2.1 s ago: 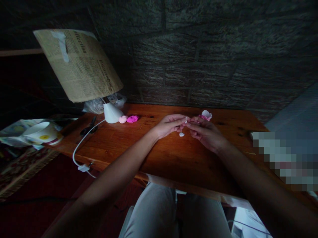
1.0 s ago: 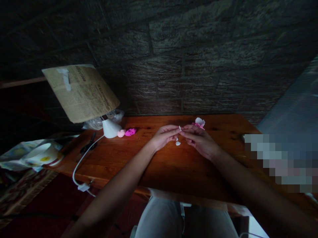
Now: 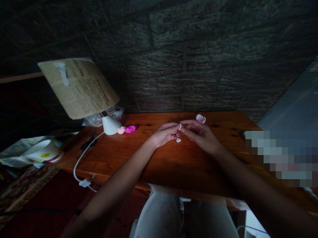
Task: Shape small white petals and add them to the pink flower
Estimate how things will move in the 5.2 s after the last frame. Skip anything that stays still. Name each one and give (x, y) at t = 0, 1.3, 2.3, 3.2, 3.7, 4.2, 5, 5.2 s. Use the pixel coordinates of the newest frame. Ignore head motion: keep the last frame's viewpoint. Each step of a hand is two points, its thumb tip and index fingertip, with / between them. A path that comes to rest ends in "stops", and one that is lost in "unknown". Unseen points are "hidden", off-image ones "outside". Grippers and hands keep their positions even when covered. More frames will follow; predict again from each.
right hand: (181, 130)/(179, 124) (182, 128)/(182, 131) (182, 129)/(181, 131) (182, 129)/(181, 132) (182, 129)/(181, 132) (182, 130)/(180, 130) stops

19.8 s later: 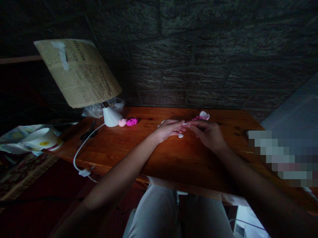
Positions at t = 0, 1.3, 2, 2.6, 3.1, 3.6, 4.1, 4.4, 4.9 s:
small white clay piece: (185, 124) (185, 138) (184, 141) stops
round white petal: (181, 136) (188, 134) stops
left hand: (187, 121)/(185, 127) (186, 142)/(185, 138) (188, 131)/(187, 128) (183, 130)/(185, 131) (180, 126)/(181, 126) (187, 127)/(184, 127) (191, 130)/(188, 128) (190, 128)/(188, 126) (181, 132)/(183, 133)
right hand: (186, 125)/(184, 125) (190, 130)/(185, 130) (186, 129)/(183, 129) (184, 130)/(185, 129) (186, 130)/(185, 130) (188, 132)/(186, 135) (188, 127)/(186, 130) (189, 126)/(187, 127) (188, 139)/(187, 141)

